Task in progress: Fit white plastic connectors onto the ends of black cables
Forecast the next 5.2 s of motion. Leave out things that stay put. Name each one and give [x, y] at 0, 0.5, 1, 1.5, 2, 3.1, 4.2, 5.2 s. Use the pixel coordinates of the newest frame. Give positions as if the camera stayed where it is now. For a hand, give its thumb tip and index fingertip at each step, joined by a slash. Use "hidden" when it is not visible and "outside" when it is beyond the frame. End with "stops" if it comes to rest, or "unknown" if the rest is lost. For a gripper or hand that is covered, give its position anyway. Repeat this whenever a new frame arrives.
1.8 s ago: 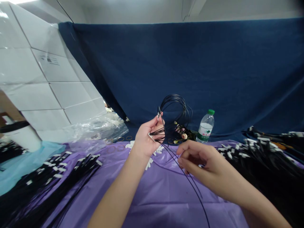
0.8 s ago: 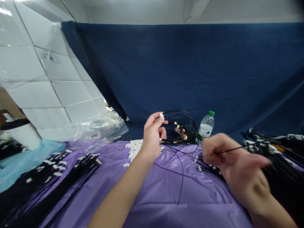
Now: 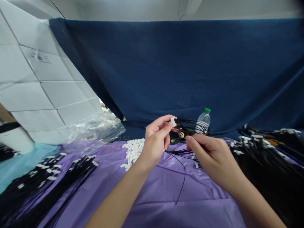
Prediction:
black cable bundle with white connectors: [189, 136] [190, 137] [190, 137] [190, 137] [192, 137] [191, 135] [188, 141] [165, 116]
left hand: [174, 121]/[177, 118] [175, 121]/[177, 118] [178, 122]/[180, 120] [178, 123]/[179, 120] [181, 124]/[182, 122] [181, 126]/[186, 123] [181, 124]/[181, 125] [150, 116]/[150, 118]
right hand: [188, 139]/[193, 156] [189, 138]/[194, 156] [190, 134]/[192, 153] [189, 135]/[195, 156] [191, 135]/[187, 144] [188, 140]/[184, 141] [188, 140]/[185, 131] [229, 118]/[219, 120]

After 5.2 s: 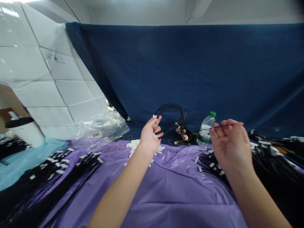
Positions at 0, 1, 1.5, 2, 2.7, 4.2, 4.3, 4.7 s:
black cable bundle with white connectors: [172, 117] [201, 134] [203, 138] [204, 136] [195, 181] hidden hidden hidden
left hand: [157, 116]/[156, 119] [188, 126]/[189, 123] [192, 129]/[193, 126] [192, 129]/[192, 127] [191, 148]/[185, 146] [134, 198]/[134, 180] [134, 198]/[134, 181] [126, 199]/[130, 188]
right hand: [237, 122]/[226, 124] [195, 139]/[193, 141] [197, 135]/[195, 145] [195, 135]/[191, 141] [192, 161]/[187, 158] outside/[292, 204] [288, 214]/[269, 195] [270, 192]/[250, 180]

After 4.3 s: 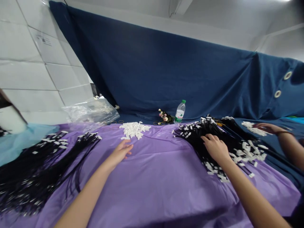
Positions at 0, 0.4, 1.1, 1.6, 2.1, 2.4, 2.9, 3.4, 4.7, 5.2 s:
black cable bundle with white connectors: hidden hidden hidden hidden hidden [130, 134] [158, 160] [157, 160] [149, 159] [148, 158]
left hand: [135, 144]/[131, 142] [128, 150]/[128, 148] [94, 140]/[95, 139] unknown
right hand: [206, 142]/[202, 138] [204, 139]/[197, 137] [196, 142]/[194, 137] [207, 133]/[207, 136] [208, 139]/[207, 137] [209, 133]/[210, 133] [203, 140]/[204, 137] [159, 142]/[158, 141] [140, 136]/[139, 135] [139, 142]/[140, 144]

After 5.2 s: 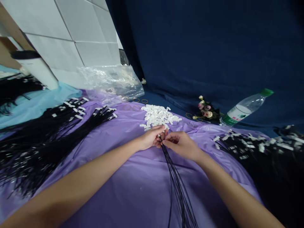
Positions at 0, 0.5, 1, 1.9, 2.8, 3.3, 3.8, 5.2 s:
right hand: [164, 143]/[165, 146] [170, 133]/[169, 133] [216, 105]/[212, 105] [173, 129]/[171, 131] [174, 130]/[171, 129] [168, 146]/[164, 147] [172, 142]/[169, 142] [174, 129]/[172, 129]

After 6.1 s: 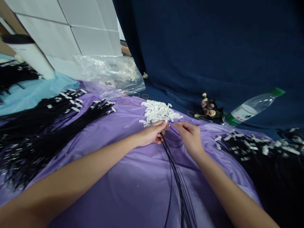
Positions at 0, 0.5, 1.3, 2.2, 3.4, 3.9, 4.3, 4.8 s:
black cable bundle with white connectors: [177, 174] [176, 174] [176, 174] [173, 172] [174, 173] [175, 172] [172, 172] [169, 172]
right hand: [175, 124]/[173, 128] [174, 124]/[173, 128] [174, 124]/[176, 120] [168, 134]/[166, 133] [170, 129]/[170, 131] [210, 107]/[201, 108] [183, 122]/[179, 121] [174, 127]/[172, 128]

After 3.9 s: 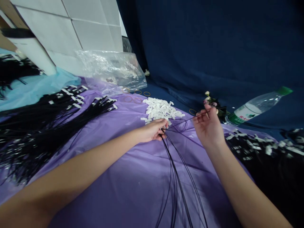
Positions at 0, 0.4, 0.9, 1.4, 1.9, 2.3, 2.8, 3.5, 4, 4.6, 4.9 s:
black cable bundle with white connectors: [176, 170] [173, 170] [171, 170] stops
right hand: [214, 105]/[205, 106] [186, 120]/[182, 119] [177, 125]/[174, 126] [176, 125]/[174, 129] [176, 124]/[173, 128] [177, 122]/[174, 127] stops

